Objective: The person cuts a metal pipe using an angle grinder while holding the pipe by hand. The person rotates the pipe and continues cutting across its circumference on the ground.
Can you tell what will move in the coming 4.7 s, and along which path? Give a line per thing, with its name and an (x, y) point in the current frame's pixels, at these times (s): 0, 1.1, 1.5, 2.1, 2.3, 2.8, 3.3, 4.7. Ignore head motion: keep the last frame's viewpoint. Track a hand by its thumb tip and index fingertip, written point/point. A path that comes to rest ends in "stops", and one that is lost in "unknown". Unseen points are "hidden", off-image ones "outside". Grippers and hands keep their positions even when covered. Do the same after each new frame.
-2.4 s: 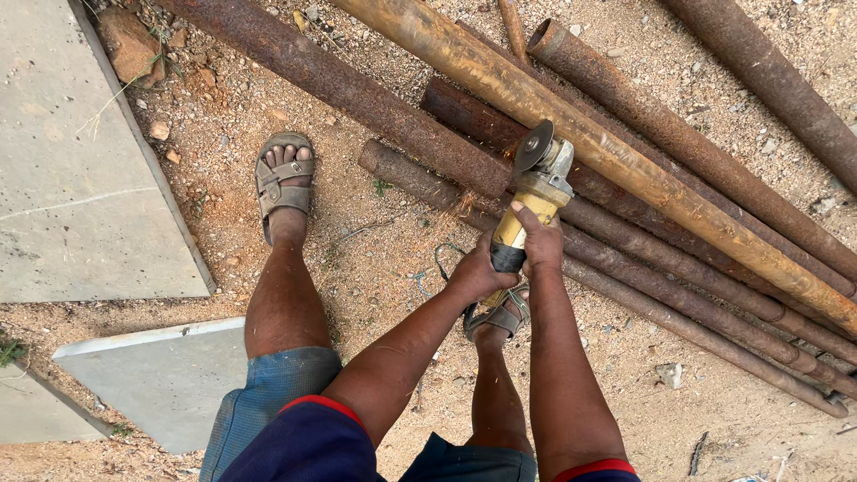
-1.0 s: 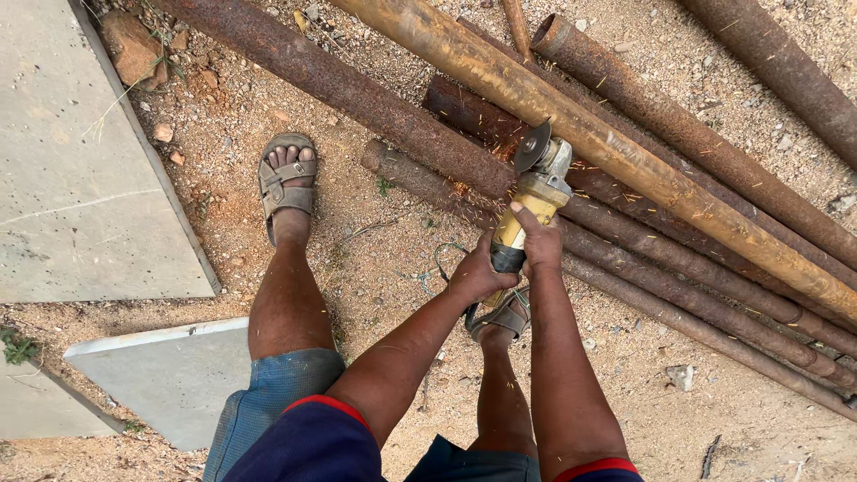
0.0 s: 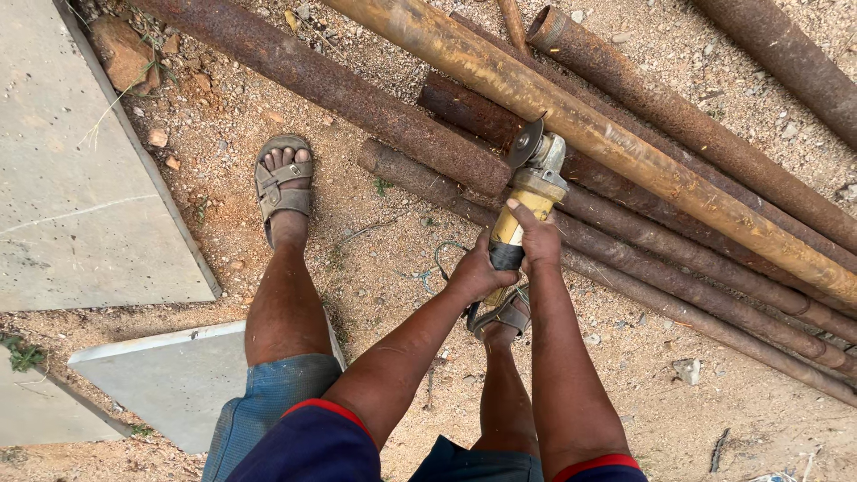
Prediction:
yellow angle grinder: (528, 201) (542, 195) (543, 193) (543, 193) (542, 193) (544, 191) stops
left hand: (516, 281)/(486, 226) (528, 278)/(503, 215) (527, 279)/(503, 219) (529, 277)/(502, 216) (529, 276)/(505, 216) (532, 276)/(504, 215) (534, 276)/(506, 216) (534, 272)/(500, 212)
right hand: (512, 203)/(522, 197) (531, 195)/(539, 189) (529, 195)/(541, 189) (529, 194)/(540, 189) (530, 194)/(537, 190) (531, 192)/(542, 188) (531, 191)/(542, 191) (532, 183)/(542, 180)

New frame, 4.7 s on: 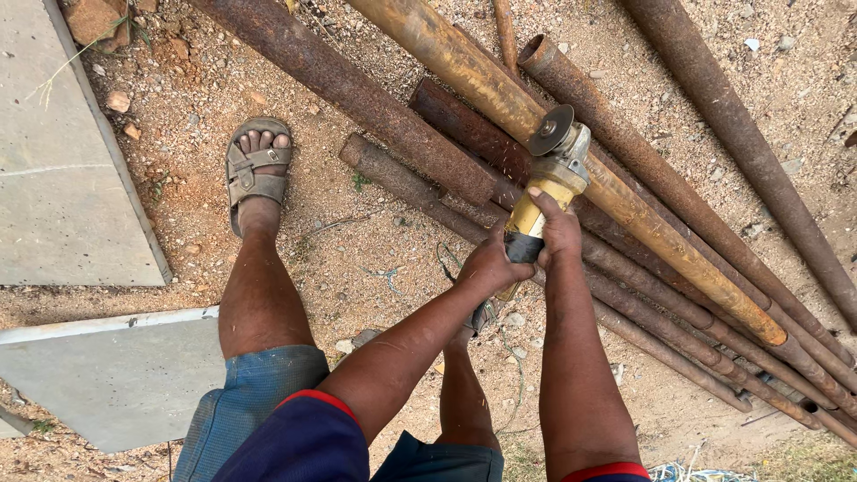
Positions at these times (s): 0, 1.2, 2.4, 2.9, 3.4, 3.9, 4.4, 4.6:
yellow angle grinder: (544, 194) (544, 188) (521, 287) (502, 319) (502, 310) (504, 311) (498, 307) (500, 306)
left hand: (530, 277)/(497, 217) (535, 272)/(501, 213) (494, 353)/(488, 281) (457, 105)/(484, 56) (453, 70)/(491, 46) (445, 96)/(479, 53) (446, 96)/(487, 44) (446, 94)/(484, 41)
right hand: (535, 192)/(538, 191) (536, 186)/(538, 185) (521, 291)/(509, 275) (515, 325)/(496, 287) (510, 317)/(492, 281) stops

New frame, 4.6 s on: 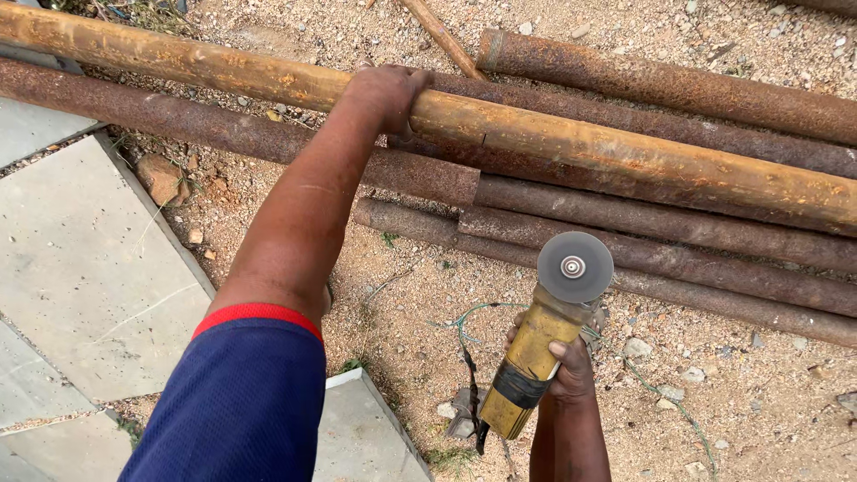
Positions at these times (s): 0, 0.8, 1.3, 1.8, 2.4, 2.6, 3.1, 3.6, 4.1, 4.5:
yellow angle grinder: (546, 335) (548, 329) (555, 332) (556, 328) (556, 325) (554, 307) (544, 276) (535, 261) stops
dark brown rusty pipe: (241, 133) (241, 133) (236, 132) (219, 186) (212, 231) stops
left hand: (407, 139)/(426, 75) (410, 128)/(428, 64) (402, 192)/(411, 133) (376, 252)/(386, 209) (411, 133)/(403, 94) (497, 339)/(483, 275) (547, 373)/(514, 296) (541, 359)/(506, 278) stops
right hand: (552, 343)/(531, 307) (552, 339)/(531, 302) (558, 342)/(541, 304) (562, 340)/(542, 301) (563, 332)/(544, 296) (553, 316)/(551, 286) (524, 279)/(541, 259) (516, 266)/(535, 246) (520, 263)/(543, 246) (519, 261)/(545, 244)

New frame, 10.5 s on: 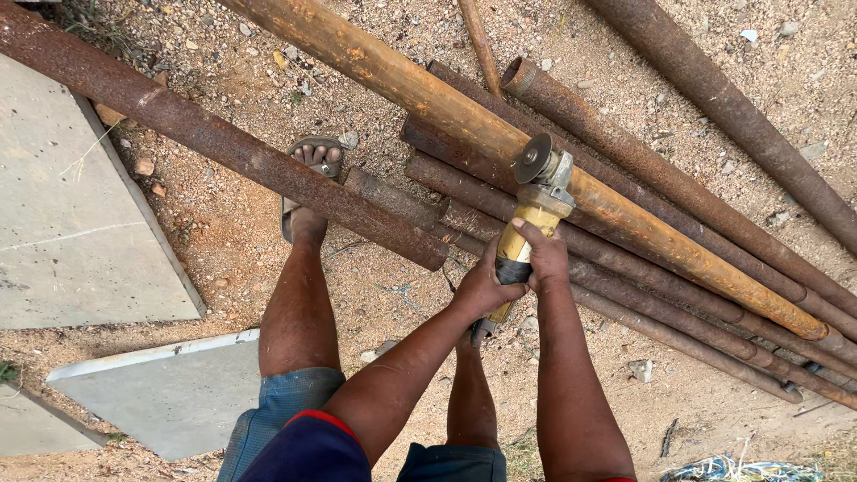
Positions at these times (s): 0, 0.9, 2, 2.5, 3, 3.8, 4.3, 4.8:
yellow angle grinder: (533, 222) (535, 221) (537, 218) (537, 212) (543, 261) (520, 305) (518, 304) (511, 303)
long yellow-orange metal pipe: (521, 150) (521, 150) (521, 150) (521, 150) (521, 150) (529, 119) (514, 133) (511, 133)
left hand: (526, 293)/(497, 233) (527, 292)/(496, 231) (536, 288)/(502, 232) (536, 282)/(506, 230) (506, 330)/(500, 256) (450, 111)/(489, 54) (439, 98)/(466, 76) (432, 123)/(438, 87)
right hand: (518, 222)/(526, 214) (520, 220)/(530, 214) (525, 216)/(532, 211) (524, 207)/(526, 207) (539, 269)/(537, 253) (535, 315)/(512, 273) (532, 314)/(507, 272) (524, 313)/(501, 272)

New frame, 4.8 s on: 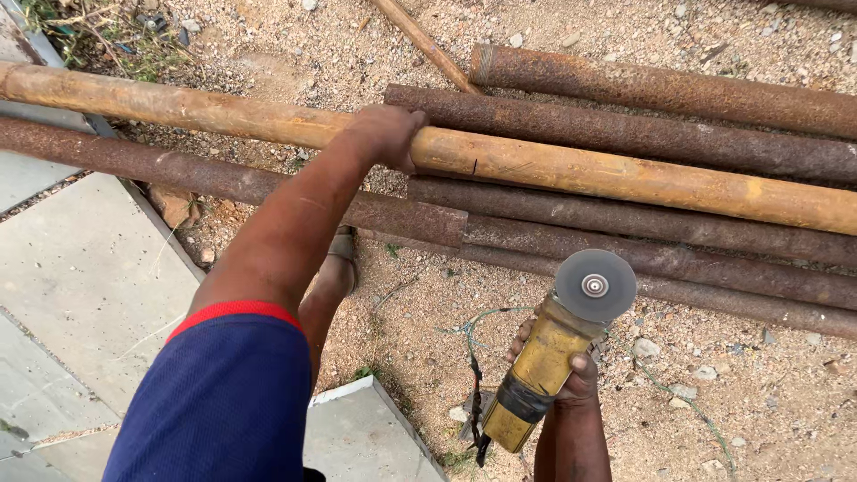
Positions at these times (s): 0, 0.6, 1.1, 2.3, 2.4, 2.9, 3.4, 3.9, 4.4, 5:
yellow angle grinder: (552, 349) (550, 345) (550, 348) (531, 280) (533, 279) (536, 275) (538, 272) stops
long yellow-orange metal pipe: (475, 155) (475, 156) (525, 187) stops
dark brown rusty pipe: (234, 181) (234, 181) (237, 172) (211, 237) stops
left hand: (413, 174)/(416, 137) (411, 174)/(422, 118) (429, 211)/(412, 174) (532, 366)/(501, 299) (534, 366)/(504, 298) (537, 364)/(505, 296) stops
right hand: (568, 360)/(535, 311) (569, 352)/(536, 303) (567, 356)/(535, 310) (520, 278)/(530, 263) (522, 276)/(532, 262) (525, 273)/(534, 261) (525, 270)/(535, 259) (527, 269)/(540, 257) (530, 268)/(538, 257) (535, 267)/(542, 259)

